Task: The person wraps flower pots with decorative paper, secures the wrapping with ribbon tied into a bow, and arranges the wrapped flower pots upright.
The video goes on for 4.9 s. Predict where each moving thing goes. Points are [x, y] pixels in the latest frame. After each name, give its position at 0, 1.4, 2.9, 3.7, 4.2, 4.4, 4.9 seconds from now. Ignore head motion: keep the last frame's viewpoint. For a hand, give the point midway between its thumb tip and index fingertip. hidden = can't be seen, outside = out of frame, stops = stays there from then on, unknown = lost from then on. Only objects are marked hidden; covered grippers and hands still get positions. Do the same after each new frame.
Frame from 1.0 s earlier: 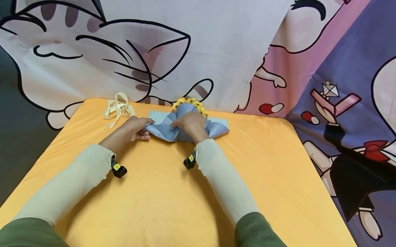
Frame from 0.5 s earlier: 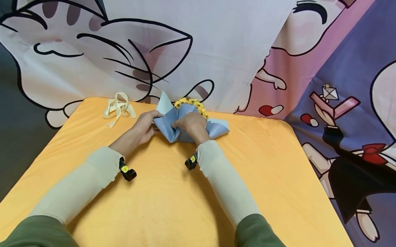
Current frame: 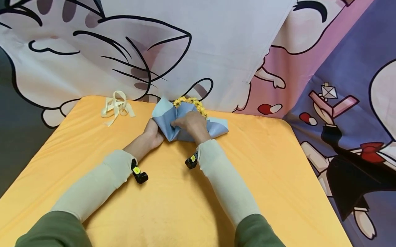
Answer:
blue wrapping paper: [184, 125] [188, 125] [197, 127] [198, 127] stops
left hand: [163, 112] [175, 108] [195, 114] [193, 112] [191, 114] [192, 114] [194, 117]
right hand: [180, 123] [188, 119] [199, 107] [197, 100] [219, 112] [222, 125] [221, 130]

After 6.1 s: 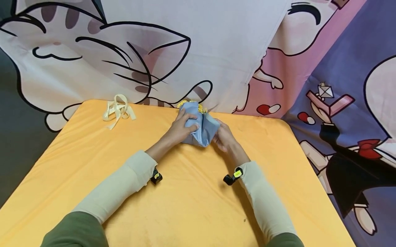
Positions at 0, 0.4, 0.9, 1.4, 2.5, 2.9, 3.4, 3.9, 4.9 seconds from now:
blue wrapping paper: [199, 126] [196, 125] [193, 125] [188, 125] stops
pot of yellow flowers: [192, 106] [192, 106] [192, 106] [192, 106] [192, 106] [192, 106] [175, 103] [178, 101] [181, 100]
left hand: [197, 122] [196, 122] [193, 118] [186, 117] [188, 102] [180, 103] [184, 121] [184, 122] [179, 126]
right hand: [209, 120] [200, 116] [200, 112] [195, 113] [188, 115] [187, 116] [187, 118] [186, 120] [189, 127]

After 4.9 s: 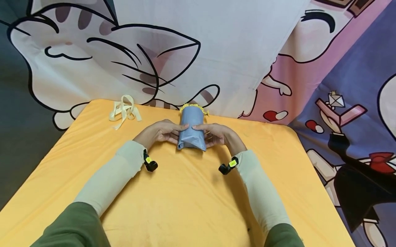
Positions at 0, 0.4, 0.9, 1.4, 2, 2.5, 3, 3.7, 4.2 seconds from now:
blue wrapping paper: [192, 128] [193, 130] [192, 141] [191, 147] stops
pot of yellow flowers: [193, 106] [195, 108] [192, 115] [191, 121] [192, 119] [196, 121] [199, 121] [200, 123] [209, 128]
cream ribbon: [125, 110] [125, 110] [125, 110] [125, 110] [125, 110] [125, 110] [123, 107] [145, 115] [171, 117]
left hand: [185, 129] [186, 130] [186, 145] [185, 150] [183, 149] [140, 121] [137, 120] [189, 106] [219, 112]
right hand: [195, 130] [197, 131] [195, 146] [193, 152] [190, 155] stops

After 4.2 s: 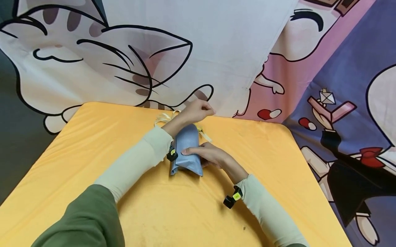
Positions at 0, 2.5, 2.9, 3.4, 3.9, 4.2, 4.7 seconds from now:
pot of yellow flowers: [198, 128] [186, 122] stops
left hand: [213, 111] [136, 118] [180, 145] [183, 148] stops
right hand: [186, 156] [185, 156] [185, 155] [184, 156] [205, 143] [200, 131] [228, 121]

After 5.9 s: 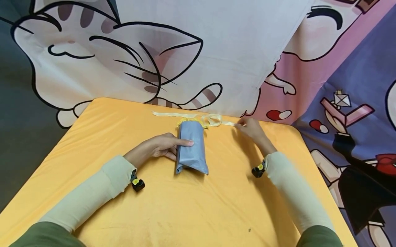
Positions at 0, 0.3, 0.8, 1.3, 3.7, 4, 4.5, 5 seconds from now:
cream ribbon: [212, 120] [212, 119] [220, 123] [220, 127] [226, 133] [229, 129] [233, 131] [235, 132]
right hand: [238, 125] [220, 117] [225, 106] [233, 119] [218, 154] [243, 130] [269, 128] unknown

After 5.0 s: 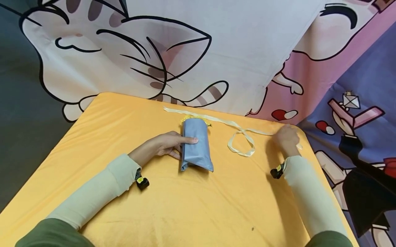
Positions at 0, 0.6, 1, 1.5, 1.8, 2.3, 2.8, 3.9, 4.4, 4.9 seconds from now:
cream ribbon: [240, 131] [243, 132] [243, 132] [243, 132] [242, 132] [234, 130] [217, 128] stops
left hand: [193, 144] [192, 144] [193, 144] [176, 114] [170, 109] [148, 78] [107, 93] [156, 121] [177, 130] [195, 146]

